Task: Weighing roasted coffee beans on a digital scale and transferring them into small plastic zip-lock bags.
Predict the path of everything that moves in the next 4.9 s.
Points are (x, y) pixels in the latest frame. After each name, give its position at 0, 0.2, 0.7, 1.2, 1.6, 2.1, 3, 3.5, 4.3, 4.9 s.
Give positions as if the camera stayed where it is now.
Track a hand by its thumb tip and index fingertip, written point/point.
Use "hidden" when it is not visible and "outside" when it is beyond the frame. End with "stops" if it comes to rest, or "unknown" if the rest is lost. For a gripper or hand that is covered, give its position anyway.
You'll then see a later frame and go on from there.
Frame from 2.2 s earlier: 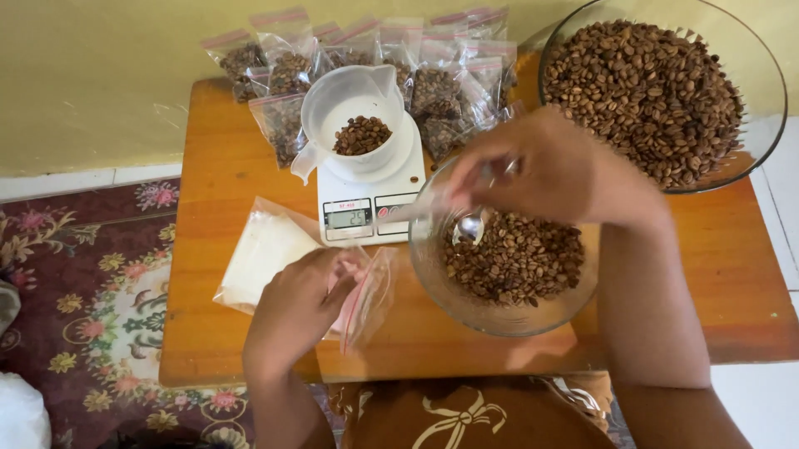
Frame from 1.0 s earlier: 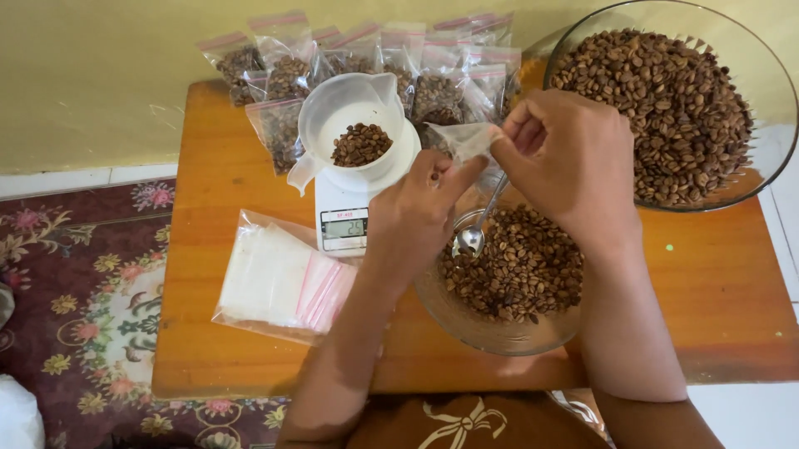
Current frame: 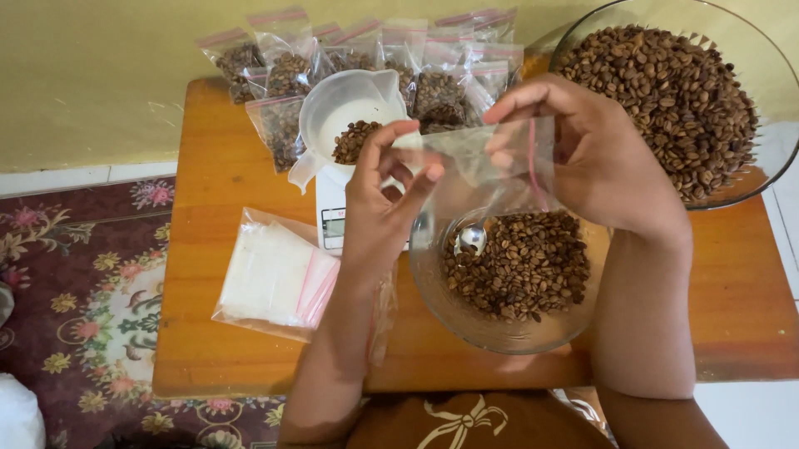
small clear zip-lock bag: (481, 165) (486, 165) (492, 153) (494, 184) (491, 193) (489, 204) (466, 204) (486, 154) (487, 164) (466, 171)
translucent plastic measuring cup: (352, 120) (352, 120) (352, 120) (352, 120) (352, 120) (352, 120) (352, 120) (353, 121) (373, 135) (394, 129)
left hand: (445, 174)/(415, 124) (424, 166)/(407, 125) (449, 185)/(415, 119) (432, 172)/(430, 161) (422, 165)/(416, 136) (476, 208)/(472, 205) (429, 185)/(426, 171) (306, 150)/(312, 150) (296, 78)/(324, 91) (378, 16)/(369, 41)
right hand: (522, 163)/(498, 126) (504, 150)/(508, 115) (514, 128)/(523, 125) (522, 156)/(517, 151) (523, 162)/(507, 156) (500, 182)/(491, 152) (485, 199)/(473, 165) (494, 154)/(493, 90) (482, 172)/(465, 118) (471, 179)/(453, 129)

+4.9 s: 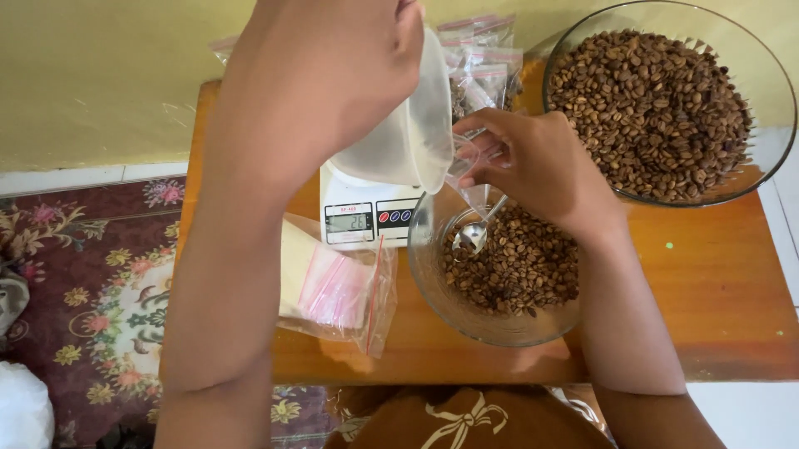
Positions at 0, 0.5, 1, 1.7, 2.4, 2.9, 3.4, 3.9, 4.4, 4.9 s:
small clear zip-lock bag: (472, 170) (470, 169) (474, 171) (477, 187) (475, 193) (482, 179) (489, 164) (485, 145) (476, 168) (452, 145)
translucent plastic measuring cup: (402, 125) (408, 140) (425, 146) (454, 157) (409, 53) (420, 54) (420, 95) (352, 120) (362, 116) (362, 116)
left hand: (389, 16)/(380, 39) (413, 27)/(395, 29) (365, 64)/(355, 54) (387, 105)/(384, 82) (479, 70)/outside (523, 68)/(513, 1) outside/(373, 27) (277, 110)/(299, 110) (373, 128)/(381, 111) (470, 178)/(458, 135)
right hand: (476, 177)/(459, 128) (473, 171)/(457, 122) (477, 169)/(464, 120) (458, 168)/(483, 150) (473, 158)/(475, 118) (477, 153)/(478, 127) (484, 146)/(483, 103) (504, 136)/(500, 98) (513, 153)/(494, 115) (513, 131)/(487, 113)

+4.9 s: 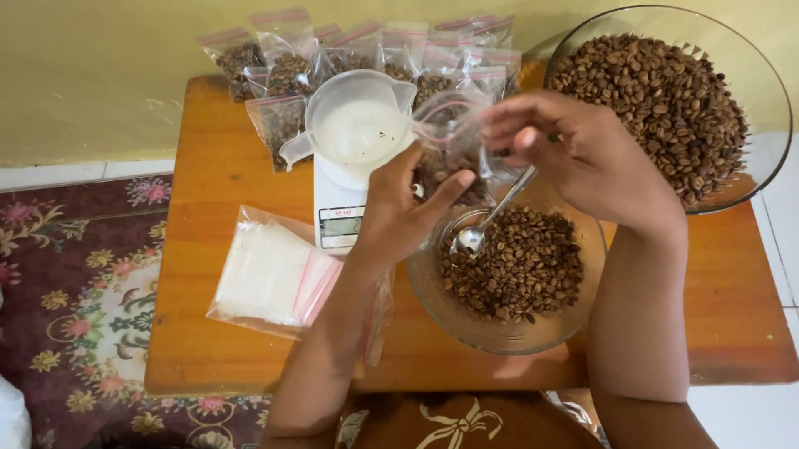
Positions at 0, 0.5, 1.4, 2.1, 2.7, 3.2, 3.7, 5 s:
small clear zip-lock bag: (452, 150) (472, 157) (448, 175) (434, 186) (445, 195) (444, 196) (455, 202) (466, 210)
left hand: (470, 183)/(457, 139) (454, 189)/(443, 150) (463, 200)/(431, 152) (425, 172)/(430, 162) (449, 195)/(438, 167) (452, 192)/(444, 175) (462, 199)/(454, 180) (451, 197)/(448, 192)
right hand: (514, 137)/(488, 118) (498, 152)/(496, 150) (471, 187)/(471, 172) (480, 179)/(475, 167) (482, 182)/(476, 170) (470, 187)/(471, 174) (484, 180)/(478, 178) (488, 192)/(489, 187)

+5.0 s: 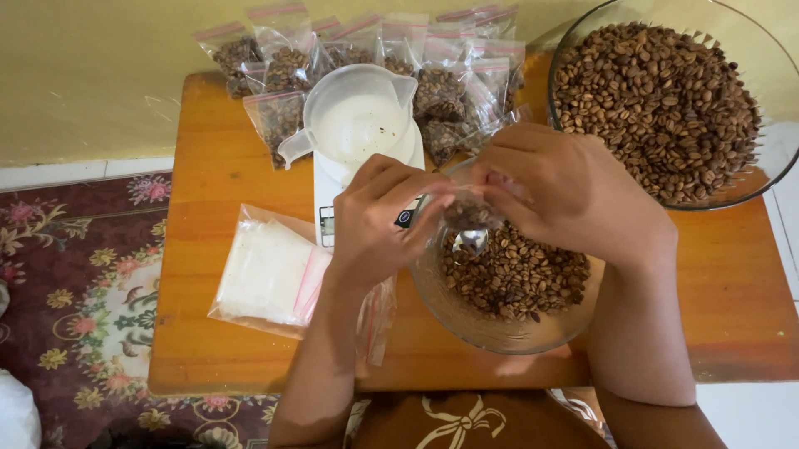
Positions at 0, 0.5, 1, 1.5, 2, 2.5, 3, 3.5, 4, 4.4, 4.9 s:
small clear zip-lock bag: (467, 206) (465, 204) (464, 208) (470, 200) (473, 196) (472, 181) (273, 22) (332, 20) (319, 34) stops
metal spoon: (476, 236) (476, 236) (476, 236) (476, 236) (476, 236) (476, 236) (505, 195) (516, 193) (505, 197) (498, 200) (494, 207)
left hand: (452, 192)/(448, 187) (448, 184)/(446, 181) (453, 194)/(457, 176) (456, 189)/(452, 182) (450, 186)/(433, 146) (466, 196)/(460, 173) (236, 8)/(229, 7) (318, 33)/(313, 23) (228, 77)/(253, 70) (261, 114)/(288, 125) (318, 134)/(326, 154)
right hand: (489, 187)/(491, 182) (492, 189)/(489, 181) (490, 190)/(494, 186) (500, 182)/(491, 177) (520, 165)/(513, 161) (518, 155)/(514, 121) (519, 181)/(523, 124) (539, 167)/(535, 130) (538, 182)/(519, 159) (531, 179)/(535, 171) (532, 183)/(525, 166)

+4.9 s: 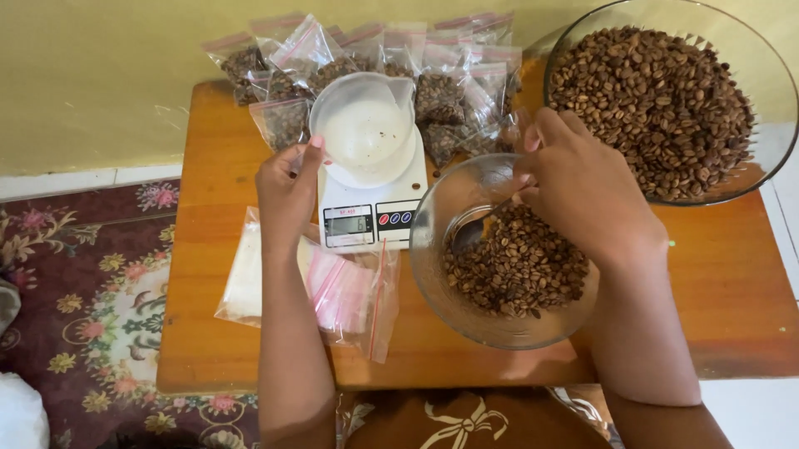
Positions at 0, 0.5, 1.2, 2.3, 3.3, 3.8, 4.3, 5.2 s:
translucent plastic measuring cup: (362, 125) (295, 101) (374, 123) (493, 204) (442, 161) (433, 155) (433, 155) (418, 146)
metal spoon: (491, 215) (498, 183) (491, 233) (599, 239) (570, 221) (524, 222) (594, 208) (519, 180)
left hand: (318, 144)/(326, 163) (240, 146)/(262, 163) (306, 149)/(327, 181) (432, 193)/(431, 223) (362, 167)/(375, 198) (353, 161)/(366, 200) (354, 161)/(367, 200) (340, 162)/(359, 192)
right hand: (527, 192)/(521, 175) (550, 164)/(548, 156) (538, 197)/(530, 200) (657, 197)/(653, 203) (640, 173)/(634, 182) (568, 181)/(561, 182) (659, 165)/(648, 163) (580, 151)/(569, 152)

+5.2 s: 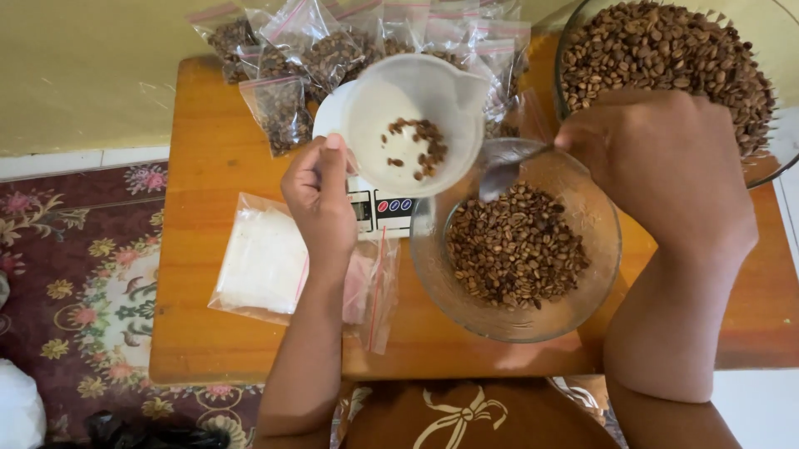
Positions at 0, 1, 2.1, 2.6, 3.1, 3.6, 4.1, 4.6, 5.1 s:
translucent plastic measuring cup: (416, 125) (404, 125) (398, 121) (396, 123) (400, 123) (434, 141) (483, 175) (502, 205) (467, 159)
metal spoon: (522, 162) (528, 196) (489, 116) (526, 165) (503, 212) (537, 205) (607, 221) (573, 174) (600, 177)
left hand: (332, 143)/(353, 175) (331, 138)/(351, 172) (326, 135)/(346, 168) (323, 134)/(341, 169) (326, 136)/(346, 169) (345, 142)/(359, 183) (405, 166)/(412, 200) (432, 180)/(433, 212) (381, 155)/(393, 188)
right hand: (587, 130)/(574, 132) (585, 160)/(573, 166) (582, 76)/(583, 87) (582, 130)/(573, 134) (534, 185)/(514, 186) (580, 165)/(574, 167) (661, 176)/(663, 195) (641, 134)/(635, 146) (743, 127)/(721, 164)

